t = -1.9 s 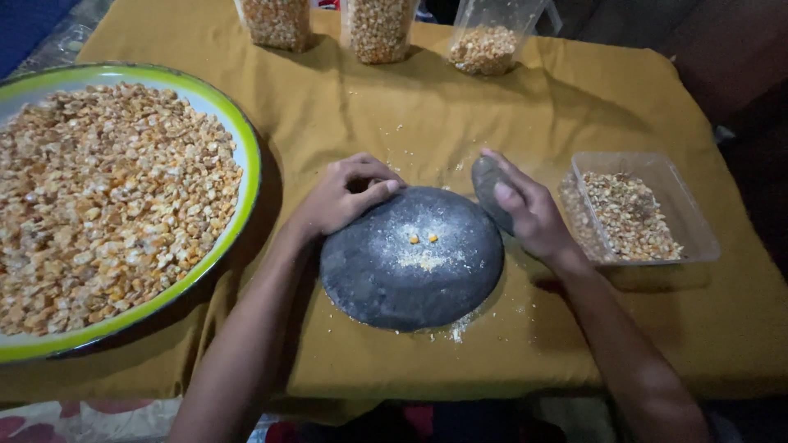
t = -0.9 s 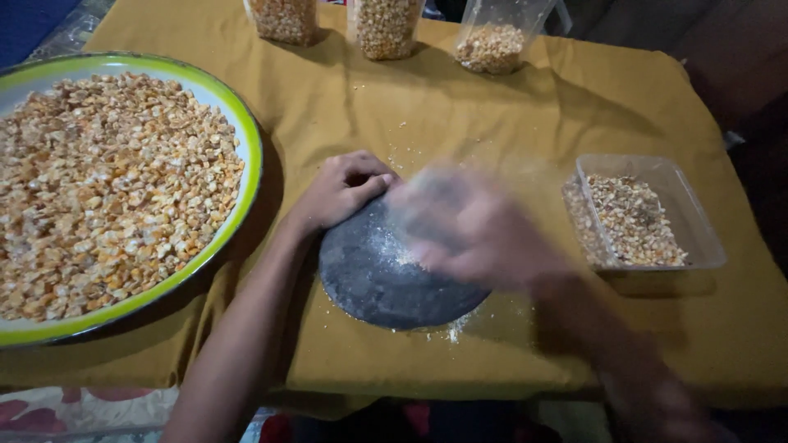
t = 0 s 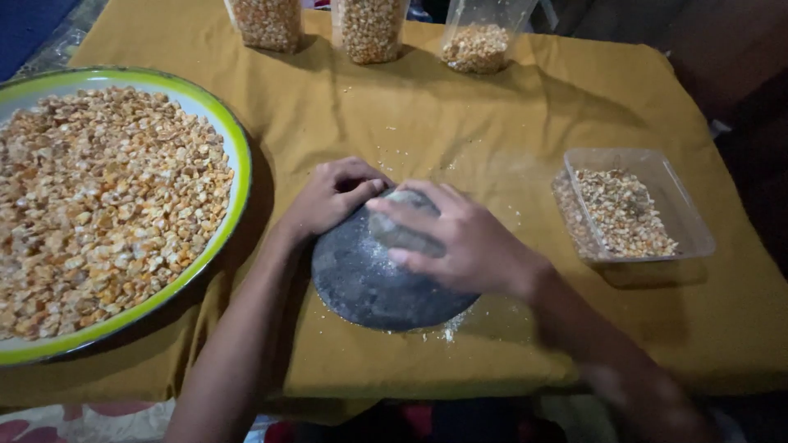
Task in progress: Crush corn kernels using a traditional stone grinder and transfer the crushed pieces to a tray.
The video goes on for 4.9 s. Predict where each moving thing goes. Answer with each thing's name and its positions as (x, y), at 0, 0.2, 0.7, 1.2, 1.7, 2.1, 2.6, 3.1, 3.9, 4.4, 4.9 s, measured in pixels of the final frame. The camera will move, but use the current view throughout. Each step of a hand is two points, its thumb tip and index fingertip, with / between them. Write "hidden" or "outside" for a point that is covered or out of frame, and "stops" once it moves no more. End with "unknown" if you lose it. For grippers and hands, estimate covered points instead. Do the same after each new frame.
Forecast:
small oval grey pounding stone: (405, 223) (440, 191) (423, 213) (504, 172) (493, 184) stops
yellow corn kernel: (403, 239) (403, 239) (403, 239) (403, 237) (401, 237) (400, 239) (400, 239) (367, 220) hidden hidden hidden
yellow corn kernel: (421, 240) (421, 240) (421, 240) (421, 240) (421, 240) (416, 242) (417, 244) (408, 231) hidden hidden hidden
left hand: (381, 183)/(390, 185) (381, 185)/(392, 184) (384, 193)/(393, 187) (400, 243)/(404, 227) (400, 248)/(401, 234) (399, 249)/(400, 235) (398, 249)/(399, 236) (371, 221)/(373, 211) (114, 262)/(121, 247) (313, 263)/(320, 237) (582, 245)/(594, 218)
right hand: (396, 254)/(371, 204) (426, 213)/(407, 153) (414, 231)/(394, 182) (530, 128)/(495, 132) (485, 161)/(500, 154) (424, 241)/(414, 225) (422, 253)/(417, 240) (413, 242)/(409, 227) (160, 243)/(153, 234) (444, 235)/(441, 220) (628, 212)/(627, 205)

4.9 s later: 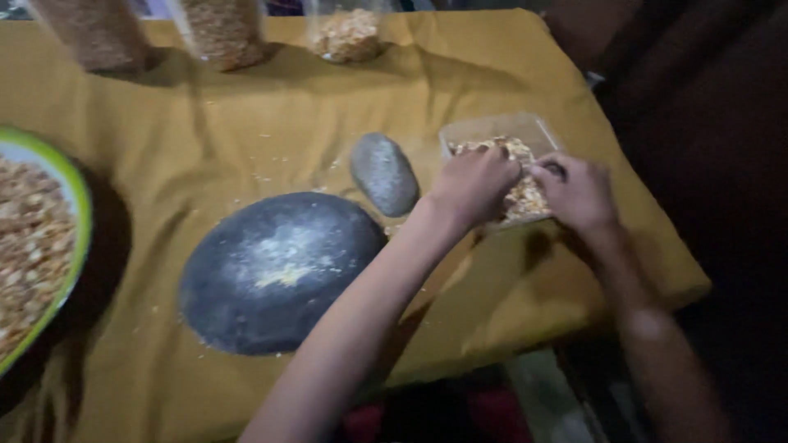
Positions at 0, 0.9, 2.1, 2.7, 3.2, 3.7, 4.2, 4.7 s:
small oval grey pounding stone: (384, 175) (384, 175) (384, 175) (384, 175) (384, 175) (384, 175) (384, 175) (418, 166)
pale orange corn kernel: hidden hidden hidden (334, 227) (330, 233) (328, 237) stops
left hand: (498, 211)/(503, 183) (500, 182)/(491, 177) (460, 150)/(462, 137) (324, 228)/(326, 225) (318, 236)/(318, 232) (321, 239)/(322, 233) (322, 247)/(324, 232) (290, 175)/(301, 177)
right hand: (535, 172)/(534, 165) (520, 195)/(516, 189) (546, 159)/(546, 149) (337, 244)/(328, 239) (335, 237)/(330, 231) (339, 237)/(337, 232) (343, 222)/(338, 219) (404, 154)/(425, 148)

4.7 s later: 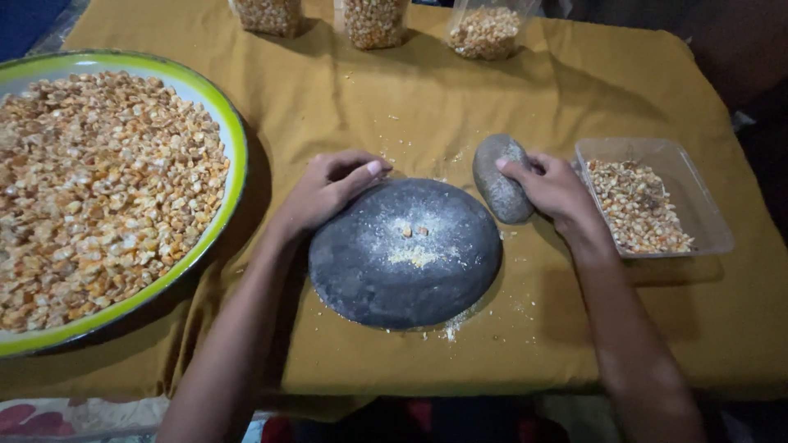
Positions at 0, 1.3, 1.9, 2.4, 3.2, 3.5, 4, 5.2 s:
small oval grey pounding stone: (504, 178) (389, 227) (427, 207) (441, 198) (416, 221) (467, 184) (510, 182) (501, 180)
left hand: (384, 164)/(390, 168) (378, 164)/(379, 170) (381, 167)/(382, 178) (381, 165)/(382, 174) (379, 165)/(380, 174) (382, 167)/(386, 175) (387, 173)/(391, 175) (411, 261)/(413, 245)
right hand: (495, 163)/(513, 160) (380, 267)/(354, 212) (401, 255)/(418, 156) (423, 235)/(406, 158) (396, 250)/(381, 195) (459, 177)/(450, 130) (522, 142)/(518, 143) (431, 243)/(422, 228)

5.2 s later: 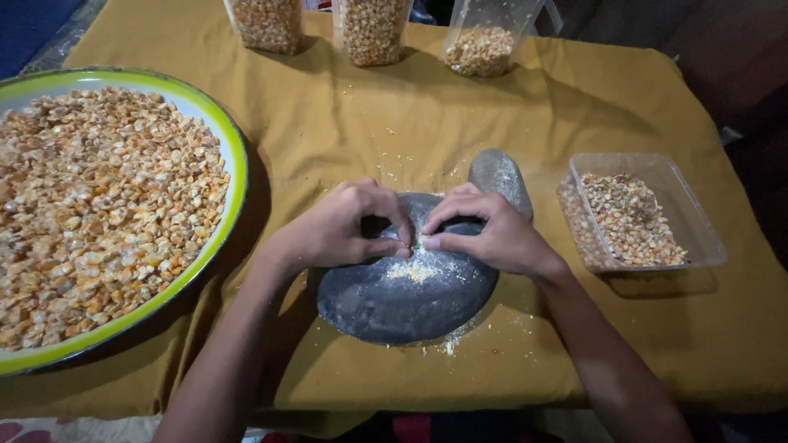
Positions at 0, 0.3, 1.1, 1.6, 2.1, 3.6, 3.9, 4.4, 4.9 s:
pale orange corn kernel: (409, 249) (411, 247) (247, 210) (134, 246) hidden hidden hidden hidden hidden
pale orange corn kernel: (424, 236) (426, 231) (310, 216) (163, 237) hidden hidden hidden hidden hidden
left hand: (410, 262)/(412, 247) (410, 256)/(414, 244) (244, 225)/(238, 209) (130, 257)/(125, 241) (179, 210)/(177, 195) (564, 239)/(565, 229) (561, 240)/(562, 227) (565, 243)/(568, 228) (591, 225)/(586, 224)
right hand: (429, 246)/(421, 232) (429, 243)/(425, 224) (311, 231)/(305, 212) (161, 251)/(157, 235) (404, 270)/(395, 254) (633, 258)/(630, 256) (629, 269)/(618, 249) (636, 258)/(629, 240) (627, 224)/(636, 204)

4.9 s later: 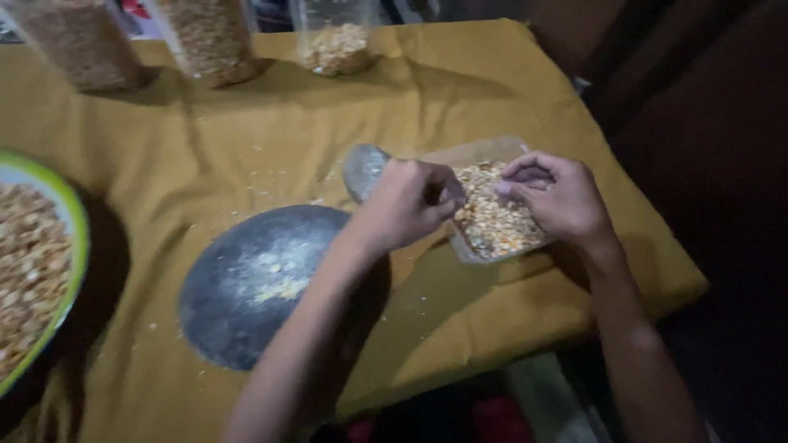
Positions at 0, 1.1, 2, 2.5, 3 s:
orange corn kernel: hidden (292, 274) (298, 256) (298, 256) (291, 256)
left hand: (452, 202)/(450, 202) (285, 265)/(285, 256) stops
right hand: (499, 190)/(503, 170) (297, 287)/(295, 278) (514, 200)/(510, 196) (346, 232)/(342, 226) (297, 255)/(295, 253)

